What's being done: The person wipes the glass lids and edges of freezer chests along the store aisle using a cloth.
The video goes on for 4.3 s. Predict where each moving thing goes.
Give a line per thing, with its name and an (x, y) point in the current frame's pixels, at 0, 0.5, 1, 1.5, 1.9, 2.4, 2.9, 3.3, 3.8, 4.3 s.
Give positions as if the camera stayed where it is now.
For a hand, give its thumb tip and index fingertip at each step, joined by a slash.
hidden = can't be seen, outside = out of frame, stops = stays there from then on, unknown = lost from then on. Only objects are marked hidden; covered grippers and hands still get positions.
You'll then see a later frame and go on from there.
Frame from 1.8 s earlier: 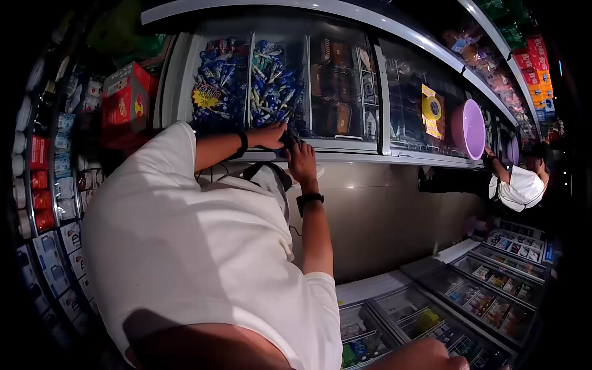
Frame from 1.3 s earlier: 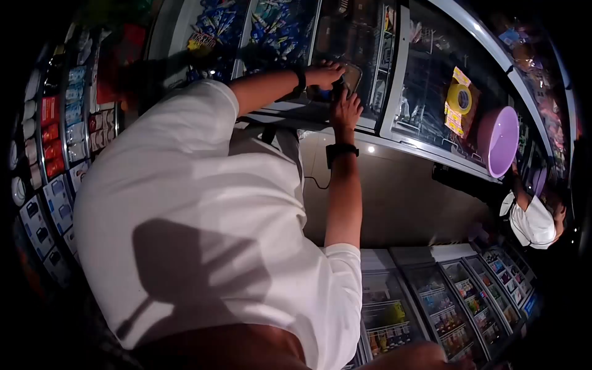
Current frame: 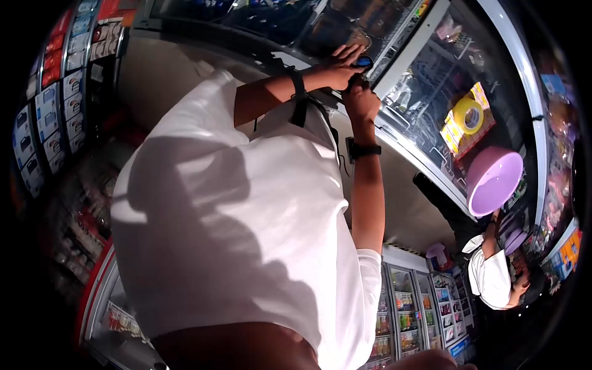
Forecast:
blue cleaning cloth: (361, 68) (394, 93) (423, 98) (406, 118) (422, 106) (426, 101) (404, 141) (416, 115) (386, 132) (410, 86)
left hand: (350, 75)/(364, 68) (385, 108)/(397, 96) (414, 122)/(427, 113) (392, 129)/(398, 121) (415, 105)/(436, 100) (424, 101)/(429, 92) (394, 140)/(408, 124) (404, 121)/(421, 108) (372, 133)/(372, 128) (399, 84)/(424, 76)
right hand: (350, 82)/(357, 82) (393, 115)/(403, 115) (404, 129)/(413, 133) (402, 136)/(407, 130) (419, 113)/(422, 113) (418, 111)/(426, 104) (396, 147)/(405, 146) (404, 126)/(410, 121) (385, 142)/(390, 138) (397, 94)/(403, 89)

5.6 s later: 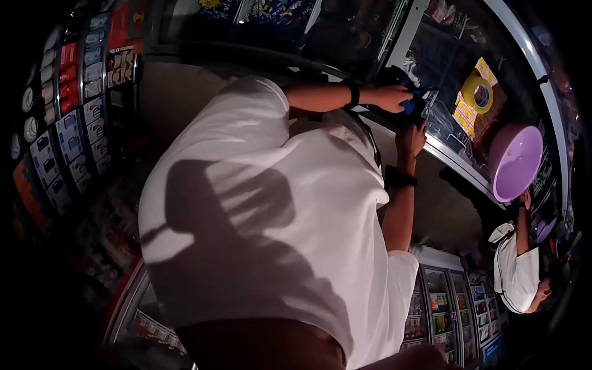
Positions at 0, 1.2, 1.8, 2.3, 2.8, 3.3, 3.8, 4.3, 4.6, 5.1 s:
blue cleaning cloth: (413, 105) (368, 96) (221, 49) (233, 15) (361, 78) (353, 69) (264, 60) (285, 54) (346, 86) (376, 93)
left hand: (402, 108)/(407, 101) (355, 107)/(367, 97) (217, 49)/(214, 48) (249, 10)/outside (371, 88)/(387, 73) (350, 79)/(357, 68) (252, 52)/(253, 51) (289, 41)/(293, 48) (344, 76)/(349, 59) (376, 108)/(365, 91)
right hand: (403, 123)/(412, 120) (358, 117)/(362, 116) (231, 65)/(237, 60) (255, 43)/(258, 31) (340, 117)/(352, 112) (331, 110)/(335, 115) (270, 65)/(279, 68) (281, 71)/(288, 73) (330, 107)/(341, 103) (359, 124)/(368, 121)

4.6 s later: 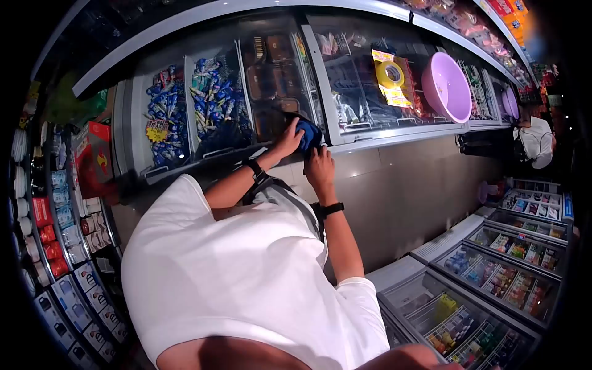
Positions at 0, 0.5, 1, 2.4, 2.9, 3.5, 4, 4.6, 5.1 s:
blue cleaning cloth: (309, 136) (331, 127) (400, 136) (450, 131) (458, 126) (461, 111) (459, 110) (462, 118) (439, 121)
purple plastic basin: (448, 88) (448, 88) (448, 88) (448, 88) (449, 85) (445, 75) stops
left hand: (303, 130)/(298, 117) (338, 139)/(322, 135) (402, 141)/(395, 130) (460, 124)/(449, 120) (451, 108)/(449, 108) (458, 97)/(449, 97) (475, 119)/(474, 102) (462, 125)/(464, 122) (436, 130)/(432, 122)
right hand: (309, 159)/(315, 150) (337, 156)/(341, 150) (410, 145)/(411, 140) (448, 133)/(446, 123) (465, 119)/(466, 116) (465, 101)/(464, 96) (466, 112)/(463, 110) (464, 127)/(464, 125) (445, 124)/(444, 118)

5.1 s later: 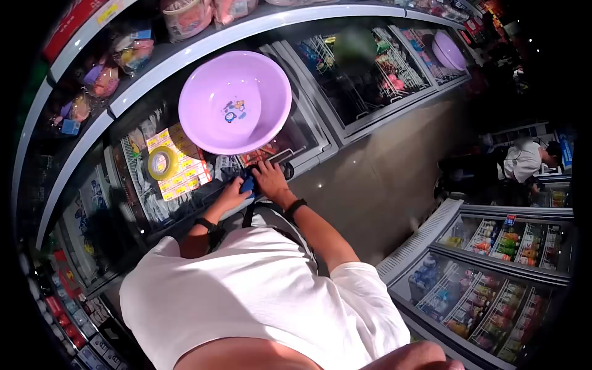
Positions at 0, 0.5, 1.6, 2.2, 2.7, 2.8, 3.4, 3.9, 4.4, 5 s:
blue cleaning cloth: (250, 179) (226, 214) (203, 210) (237, 190) (253, 182) (255, 180) (330, 143) (333, 135) (328, 157) (257, 197)
left hand: (247, 194)/(242, 183) (218, 209)/(213, 198) (214, 244)/(210, 217) (240, 218)/(241, 182) (250, 202)/(253, 177) (253, 202)/(255, 175) (322, 151)/(329, 134) (334, 149)/(337, 130) (325, 161)/(327, 149) (247, 200)/(248, 187)
right hand: (259, 178)/(256, 170) (236, 229)/(237, 223) (205, 216)/(203, 205) (247, 205)/(243, 193) (260, 201)/(255, 190) (262, 203)/(256, 186) (326, 169)/(328, 150) (340, 163)/(337, 142) (322, 178)/(323, 160) (256, 208)/(254, 195)

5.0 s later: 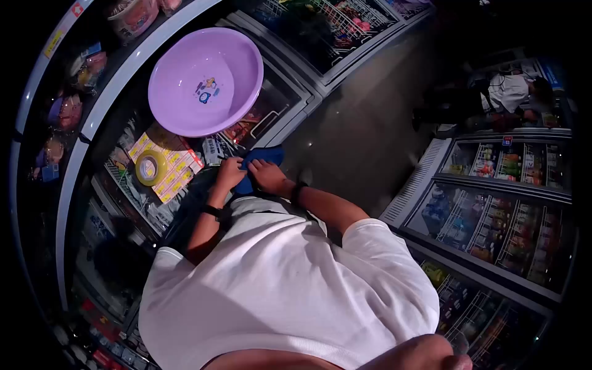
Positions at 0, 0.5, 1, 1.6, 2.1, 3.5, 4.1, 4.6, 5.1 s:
blue cleaning cloth: (254, 166) (223, 186) (212, 205) (185, 238) (175, 255) (143, 301) (144, 305) (126, 323) (117, 316)
left hand: (245, 173)/(242, 160) (218, 199)/(212, 189) (189, 272)/(192, 250) (180, 257)/(185, 242) (178, 280)/(172, 261) (149, 310)/(141, 300) unknown
right hand: (256, 179)/(250, 165) (225, 209)/(215, 195) (207, 231)/(210, 212) (178, 253)/(184, 235) (175, 265)/(173, 252) (145, 310)/(144, 302) (137, 307)/(146, 305) (127, 327)/(129, 324) (104, 312)/(106, 306)

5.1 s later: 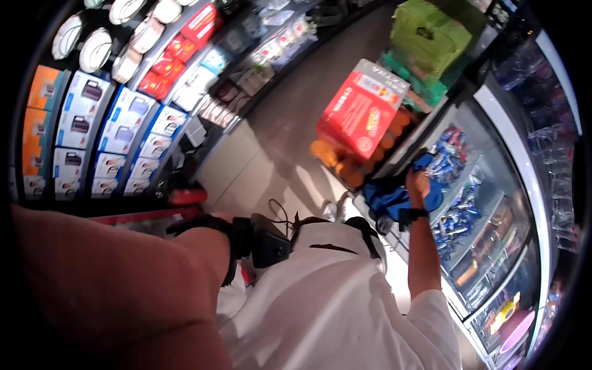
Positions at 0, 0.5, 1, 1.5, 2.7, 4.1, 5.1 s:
blue cleaning cloth: (400, 194) (431, 186) (419, 207) (428, 215) (459, 299) (445, 281) (397, 232)
left hand: (137, 360)/(74, 323) (310, 97)/(317, 6) (387, 212)/(407, 201) (400, 215)/(423, 198) (455, 301)/(458, 289) (409, 286)/(426, 275) (364, 224)/(380, 217)
right hand: (407, 162)/(414, 170) (422, 182)/(437, 179) (389, 217)/(404, 209) (403, 228)/(418, 222) (449, 306)/(455, 305) (421, 294)/(425, 290) (364, 241)/(378, 232)

